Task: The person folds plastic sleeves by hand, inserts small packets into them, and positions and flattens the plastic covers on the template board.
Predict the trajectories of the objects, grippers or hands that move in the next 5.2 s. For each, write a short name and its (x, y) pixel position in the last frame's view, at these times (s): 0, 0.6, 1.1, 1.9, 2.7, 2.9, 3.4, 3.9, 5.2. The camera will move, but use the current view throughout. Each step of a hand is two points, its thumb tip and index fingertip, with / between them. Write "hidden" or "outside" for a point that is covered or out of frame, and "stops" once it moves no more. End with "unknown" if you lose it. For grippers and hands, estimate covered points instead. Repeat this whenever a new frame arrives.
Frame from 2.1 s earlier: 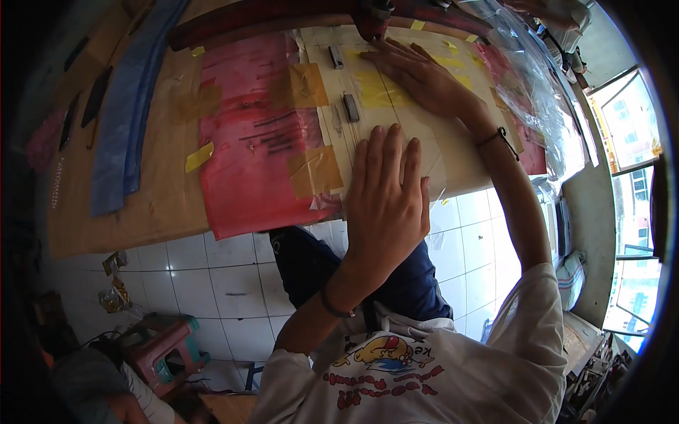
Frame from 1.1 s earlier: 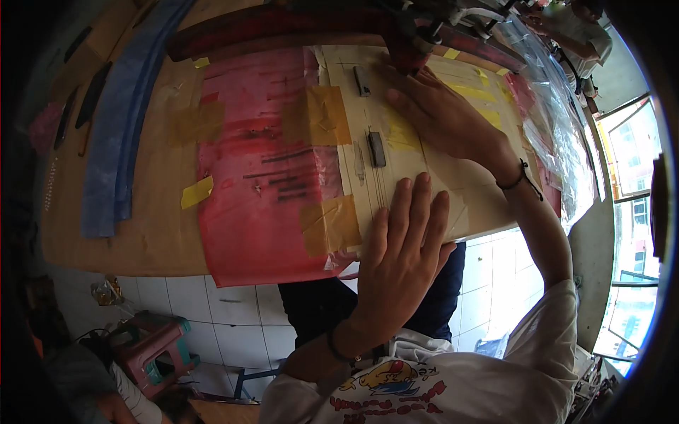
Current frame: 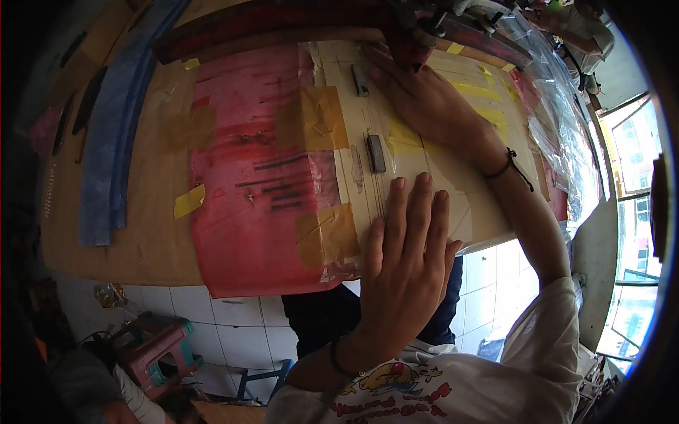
clear plastic sleeve: (418, 157) (416, 161) (415, 177) (412, 175) (418, 174) (417, 174) (412, 177) (413, 178) (404, 167)
left hand: (453, 244)/(439, 195) (452, 243)/(441, 193) (406, 274)/(401, 243) (413, 279)/(406, 245) (410, 276)/(405, 247) (411, 278)/(408, 246) (403, 279)/(400, 249) (401, 276)/(400, 247) (396, 277)/(395, 252)
right hand: (380, 89)/(363, 58) (419, 134)/(407, 86) (417, 139)/(411, 87) (422, 139)/(415, 89) (431, 131)/(416, 102) (432, 131)/(416, 101) (434, 133)/(421, 102) (445, 127)/(432, 107) (490, 230)/(498, 203)

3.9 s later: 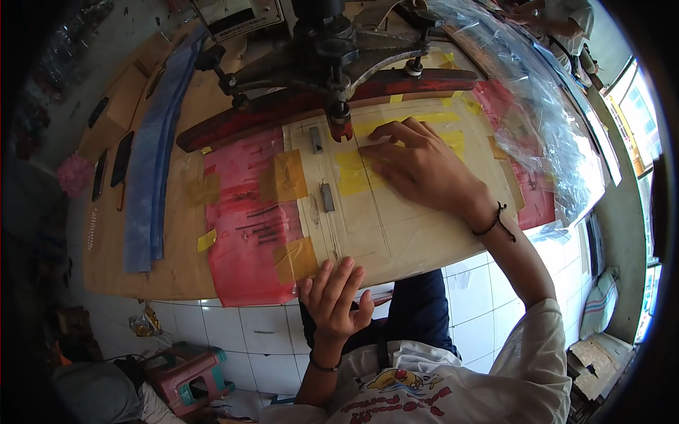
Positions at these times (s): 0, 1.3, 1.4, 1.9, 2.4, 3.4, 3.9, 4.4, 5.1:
left hand: (366, 291)/(360, 267) (367, 293)/(355, 272) (369, 297)/(357, 272) (370, 290)/(355, 273) (371, 287)/(355, 272) (370, 287)/(356, 272) (374, 291)/(358, 270) (379, 301)/(360, 272) (378, 290)/(375, 260)
right hand: (382, 165)/(370, 151) (451, 246)/(458, 220) (450, 248)/(458, 221) (447, 248)/(452, 228) (445, 247)/(450, 229) (449, 248)/(452, 229) (455, 250)/(457, 228) (451, 247)/(455, 227) (421, 215)/(423, 180)

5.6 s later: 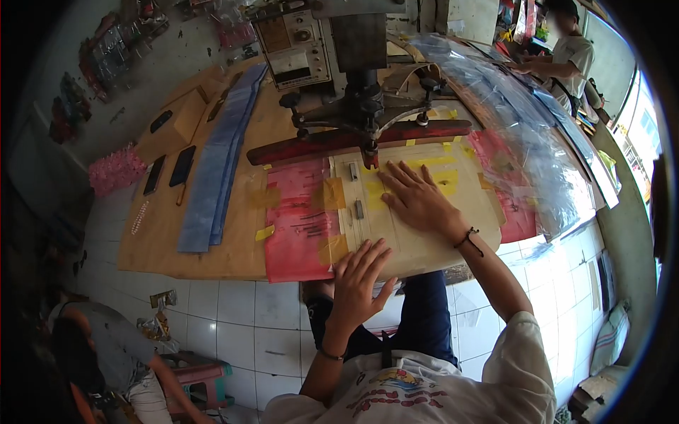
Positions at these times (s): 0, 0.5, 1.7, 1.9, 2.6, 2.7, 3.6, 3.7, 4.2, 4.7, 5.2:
left hand: (394, 279)/(389, 252) (396, 283)/(392, 263) (392, 276)/(394, 263) (393, 277)/(393, 262) (395, 276)/(393, 262) (396, 275)/(394, 260) (398, 277)/(395, 257) (398, 278)/(395, 256) (397, 278)/(396, 256) (400, 272)/(392, 247) (402, 271)/(382, 240)
right hand: (389, 199)/(387, 173) (401, 188)/(403, 181) (386, 212)/(383, 181) (380, 220)/(381, 184) (380, 207)/(389, 175) (387, 207)/(399, 174) (373, 204)/(378, 174) (384, 200)/(399, 171) (369, 208)/(377, 182) (397, 240)/(396, 212) (386, 208)/(383, 185)

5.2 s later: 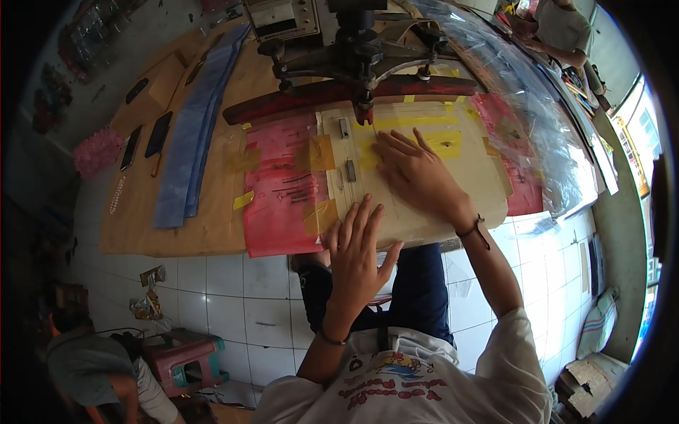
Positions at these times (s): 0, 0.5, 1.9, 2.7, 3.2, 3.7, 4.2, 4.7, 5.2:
left hand: (400, 243)/(378, 207) (401, 242)/(375, 206) (385, 255)/(371, 222) (384, 254)/(372, 224) (381, 249)/(373, 226) stops

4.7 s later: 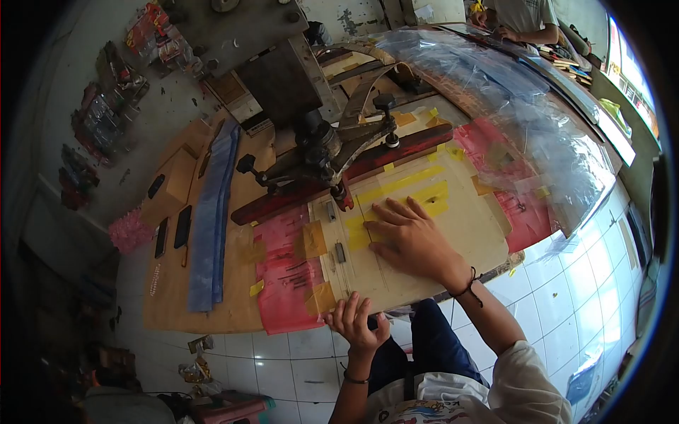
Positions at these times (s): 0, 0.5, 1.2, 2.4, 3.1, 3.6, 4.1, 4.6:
clear plastic sleeve: (376, 259) (376, 259) (376, 259) (377, 257) (378, 262) (379, 255) (364, 249) (351, 239)
left hand: (381, 314)/(365, 300) (381, 313)/(366, 299) (381, 313)/(366, 298) (383, 314)/(369, 297) (377, 323)/(372, 303) (378, 321)/(371, 306) (367, 247)/(352, 227) (344, 252)/(337, 225)
right hand: (376, 247)/(371, 225) (376, 246)/(371, 224) (377, 247)/(372, 225) (359, 256)/(348, 226) (380, 236)/(377, 218) (373, 228)/(374, 217) (373, 244)/(364, 225) (374, 229)/(363, 200)

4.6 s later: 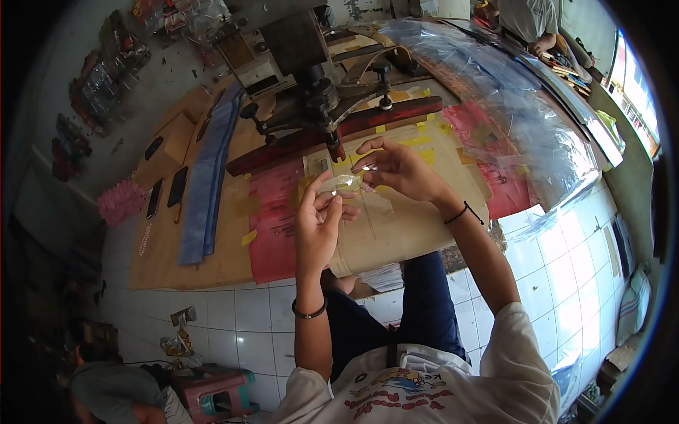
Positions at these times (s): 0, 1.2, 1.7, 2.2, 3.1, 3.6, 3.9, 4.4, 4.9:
clear plastic sleeve: (345, 184) (416, 323) (398, 299) (406, 274) (407, 258) (392, 238) (387, 232) (368, 214) (362, 213)
left hand: (339, 194)/(332, 172) (115, 355)/(113, 354) (350, 341)/(344, 334) (398, 285)/(378, 234) (395, 295)/(402, 294) (379, 266)/(366, 257) (388, 274)/(386, 265) (387, 254)/(375, 223) (359, 223)/(341, 200)
right hand: (366, 177)/(358, 152) (481, 291)/(484, 285) (417, 212)/(419, 207) (394, 235)/(392, 227) (376, 181)/(375, 170) (386, 189)/(383, 167) (387, 176)/(380, 164) (368, 197)/(360, 180) (361, 189)/(351, 169)

